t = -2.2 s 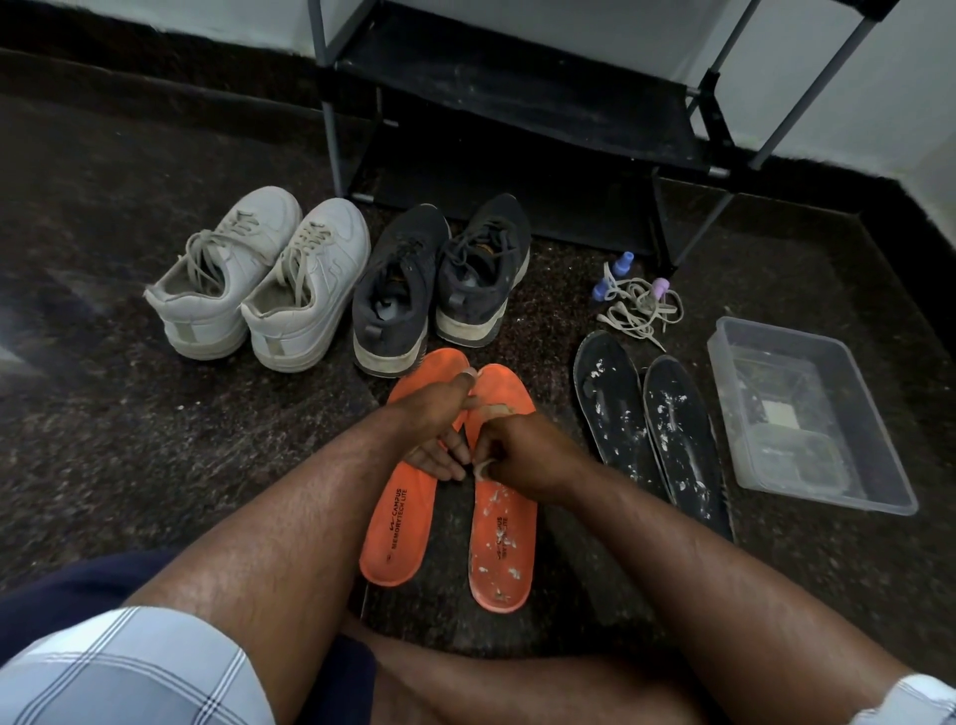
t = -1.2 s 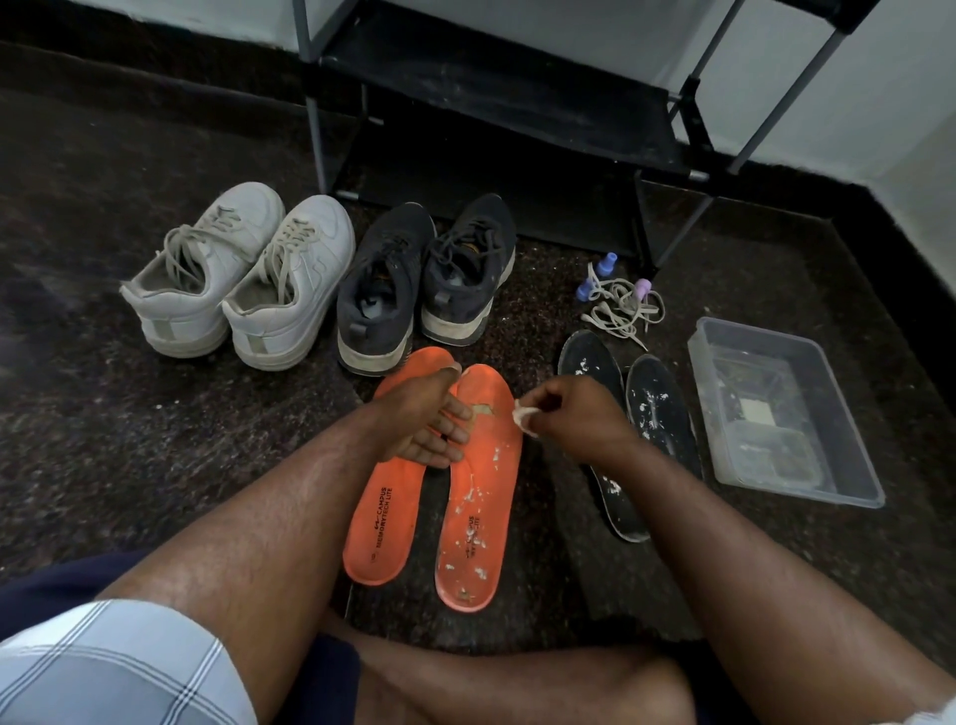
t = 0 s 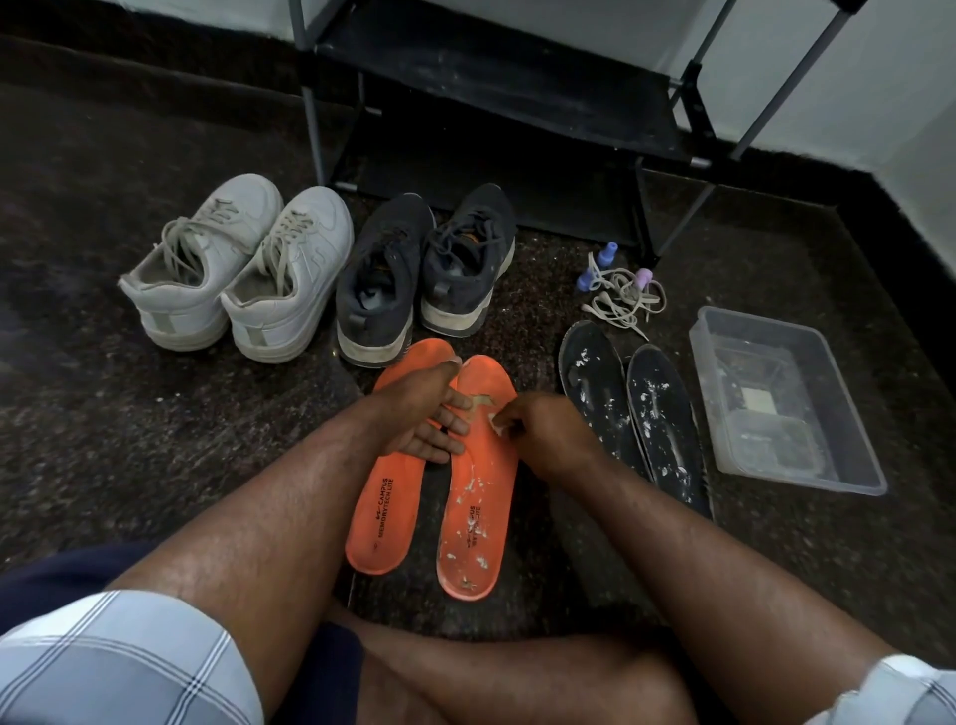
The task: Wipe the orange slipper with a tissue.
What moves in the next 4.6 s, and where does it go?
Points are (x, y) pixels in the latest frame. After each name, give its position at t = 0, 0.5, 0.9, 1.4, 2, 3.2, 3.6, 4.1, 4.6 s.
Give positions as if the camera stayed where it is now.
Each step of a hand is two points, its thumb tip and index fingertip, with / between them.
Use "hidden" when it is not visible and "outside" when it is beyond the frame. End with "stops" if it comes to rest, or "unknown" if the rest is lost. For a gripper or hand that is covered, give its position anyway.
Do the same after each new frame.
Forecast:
small white tissue: (496, 425) (484, 466) (481, 443) (474, 447) (464, 452) (482, 442) (494, 416) (489, 410) hidden
right hand: (510, 430)/(492, 425) (499, 465)/(478, 462) (495, 445)/(478, 443) (480, 445)/(469, 445) (475, 445)/(471, 447) (498, 438)/(482, 438) (504, 416)/(495, 413) (501, 425)/(490, 421) (492, 422)/(482, 420)

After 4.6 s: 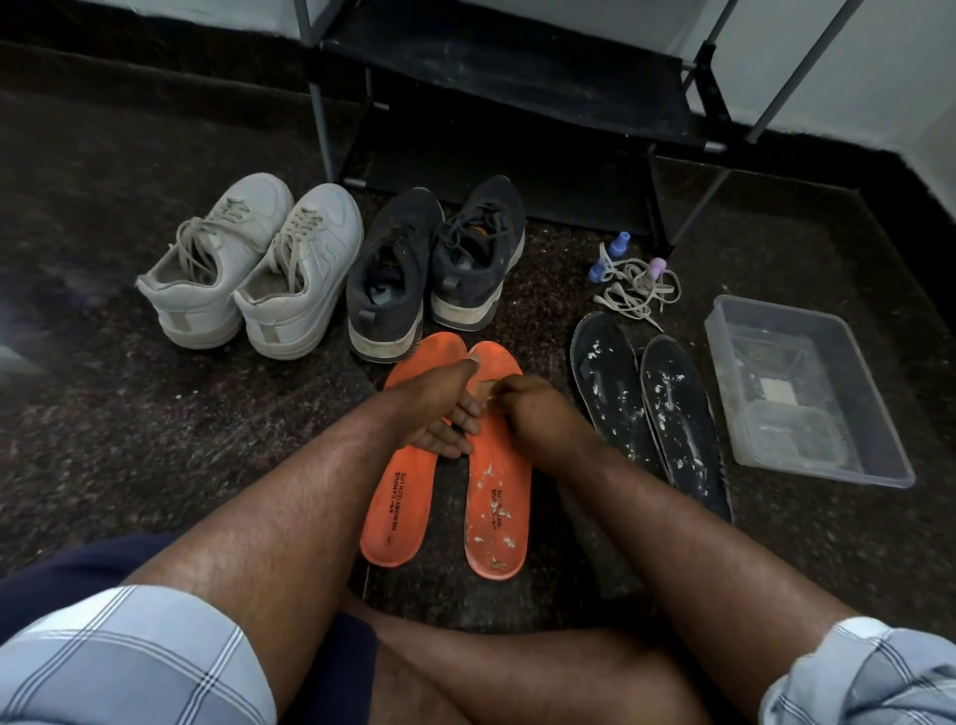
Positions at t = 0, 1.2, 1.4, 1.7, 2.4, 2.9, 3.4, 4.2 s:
small white tissue: hidden (528, 418) (541, 415) (505, 443) (482, 478) (485, 460) (508, 432) (496, 479)
right hand: (503, 415)/(494, 414) (528, 421)/(518, 411) (537, 409)/(538, 400) (509, 441)/(501, 446) (490, 473)/(479, 476) (495, 457)/(487, 461) (518, 428)/(501, 418) (509, 472)/(489, 469)

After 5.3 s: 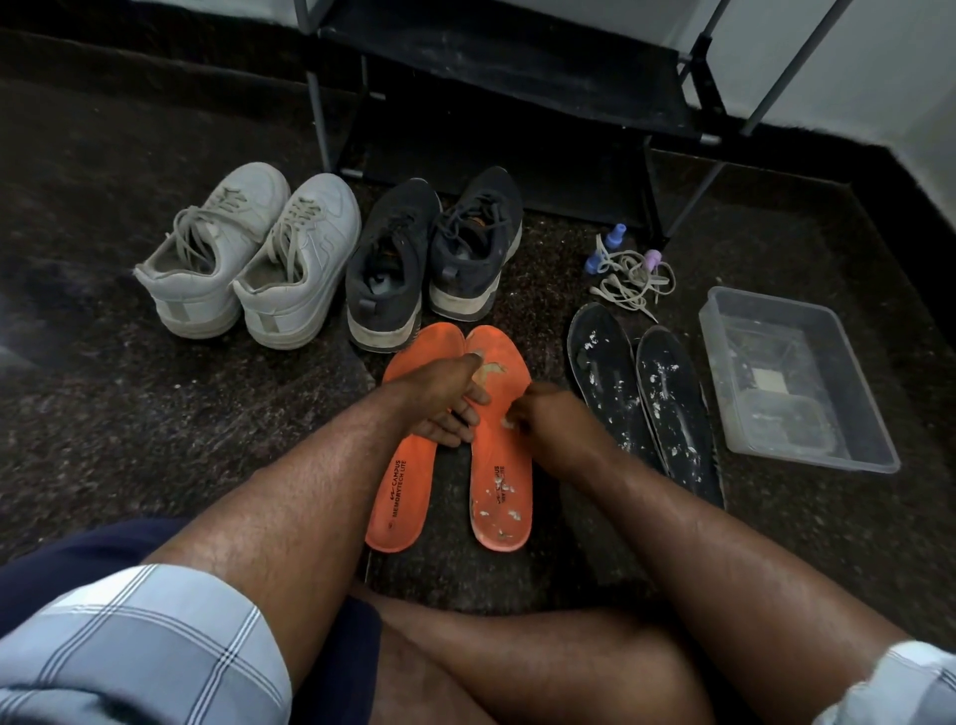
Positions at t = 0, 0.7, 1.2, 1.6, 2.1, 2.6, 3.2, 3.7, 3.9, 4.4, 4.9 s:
small white tissue: (508, 423) (520, 412) (496, 434) (476, 453) (503, 417) (500, 406) (510, 402) (474, 432) (519, 407) (509, 379) (506, 407)
right hand: (509, 424)/(507, 425) (527, 413)/(518, 411) (497, 429)/(479, 423) (490, 449)/(474, 456) (502, 418)/(506, 419) (511, 419)/(499, 415) (517, 404)/(517, 411) (499, 437)/(490, 438) (526, 405)/(522, 404) (520, 383)/(509, 374) (485, 390)/(481, 392)

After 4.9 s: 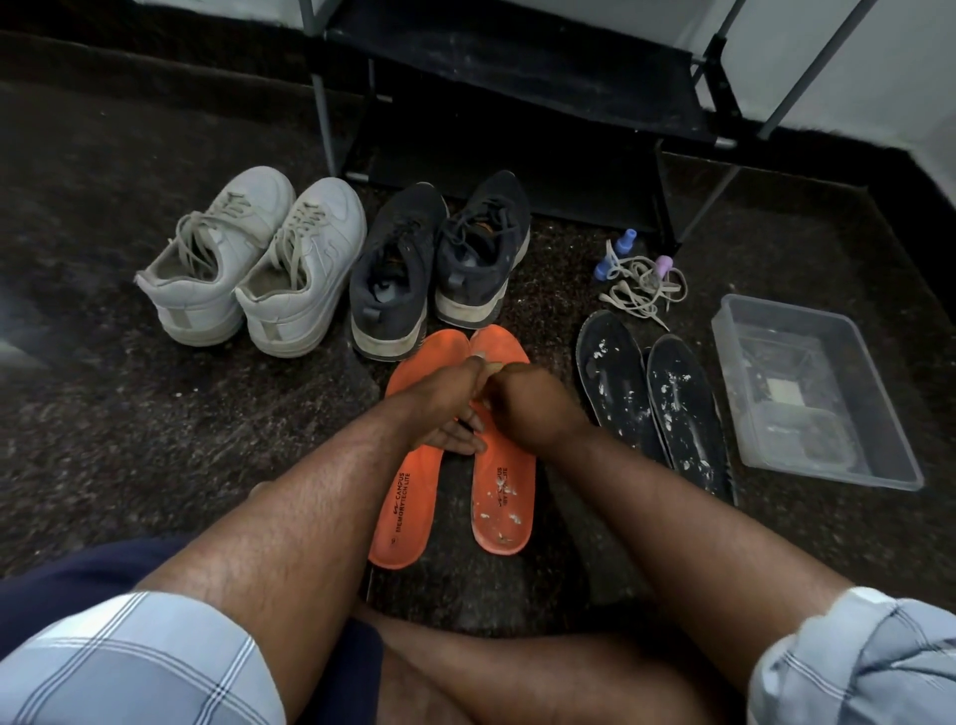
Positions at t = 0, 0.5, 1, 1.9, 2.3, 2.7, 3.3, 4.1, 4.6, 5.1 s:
small white tissue: (513, 418) (509, 448) (510, 456) (495, 479) (507, 450) (509, 440) (520, 441) (508, 479) (521, 469) (499, 480)
left hand: (481, 355)/(489, 405) (491, 359)/(487, 401) (489, 360)/(486, 399) (498, 368)/(499, 412) stops
right hand: (491, 401)/(487, 402) (518, 448)/(512, 444) (515, 453)/(519, 454) (496, 473)/(500, 475) (502, 446)/(515, 452) (513, 437)/(515, 437) (522, 434)/(519, 433) (510, 475)/(518, 477) (523, 467)/(523, 469) (503, 483)/(496, 482)

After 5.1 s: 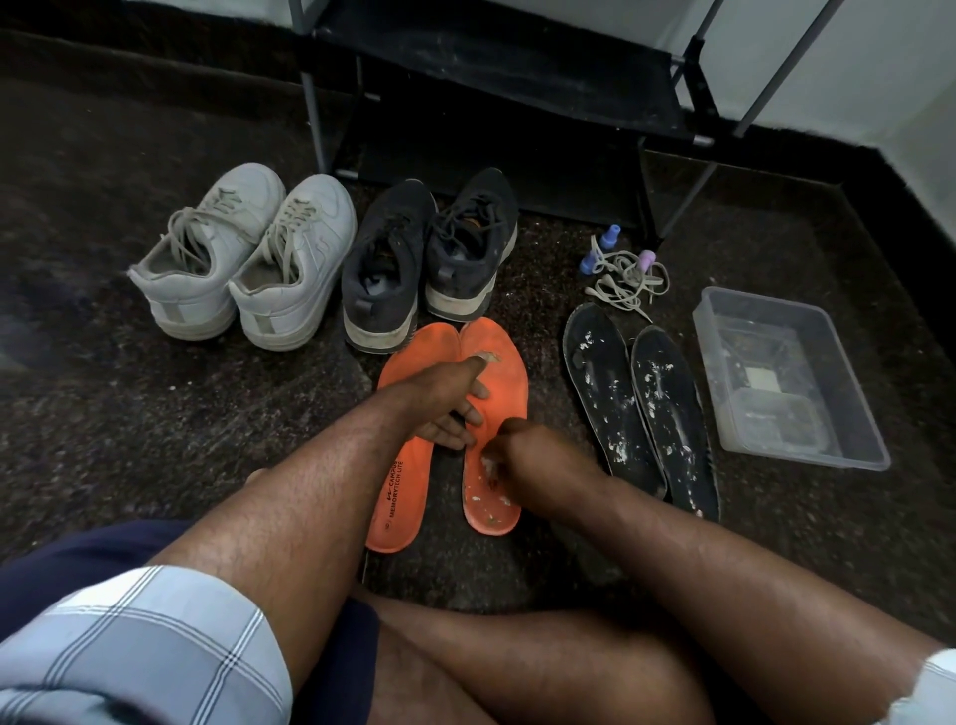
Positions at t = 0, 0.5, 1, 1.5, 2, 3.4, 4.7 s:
small white tissue: (490, 466) (489, 452) (466, 486) (466, 470) (532, 408) (484, 502) (487, 496)
left hand: (487, 355)/(489, 399) (487, 356)/(490, 399) (486, 354)/(490, 400) (486, 356)/(490, 401) (494, 361)/(491, 398) (503, 380)/(500, 416) (503, 380)/(501, 416)
right hand: (494, 469)/(486, 468) (488, 448)/(483, 441) (472, 483)/(467, 482) (469, 466)/(466, 462) (526, 409)/(533, 403) (490, 502)/(481, 497) (491, 495)/(482, 496)

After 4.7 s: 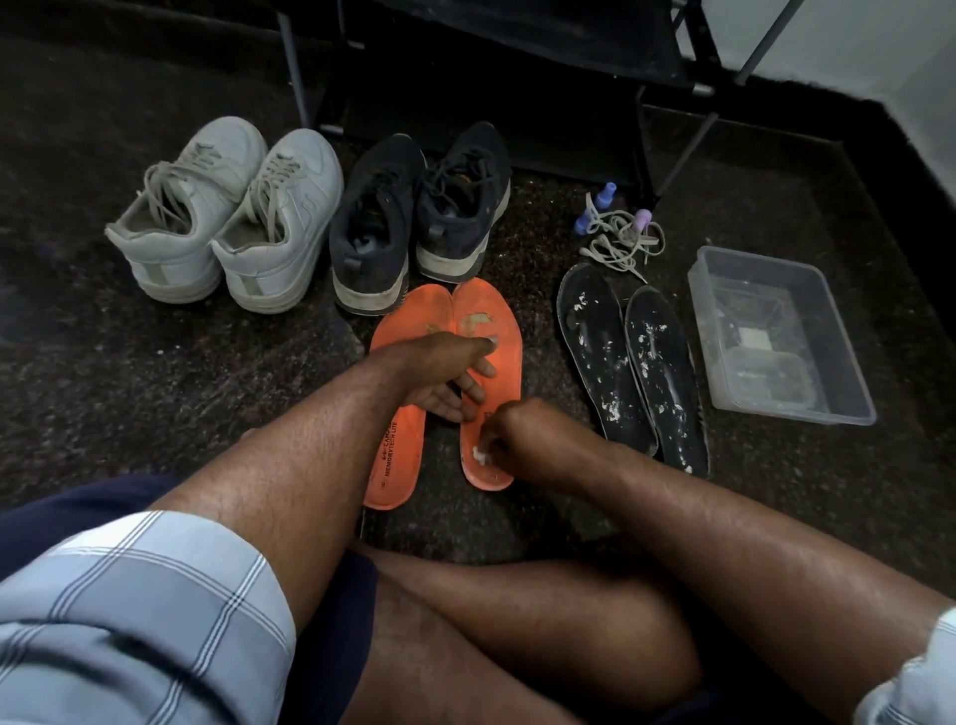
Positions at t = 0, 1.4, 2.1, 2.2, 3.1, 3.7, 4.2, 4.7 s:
small white tissue: (481, 454) (464, 498) hidden hidden (495, 434) (496, 419) (502, 372) (492, 342)
left hand: (496, 340)/(495, 377) (494, 339)/(494, 378) (492, 337)/(493, 378) (493, 337)/(493, 377) (493, 337)/(492, 377) (490, 333)/(493, 376) (490, 335)/(492, 376) (482, 346)/(479, 362)
right hand: (485, 453)/(476, 454) (473, 504)/(479, 502) (485, 494)/(486, 498) (491, 491)/(489, 494) (498, 434)/(498, 434) (499, 416)/(496, 413) (515, 376)/(503, 371) (500, 344)/(493, 338)

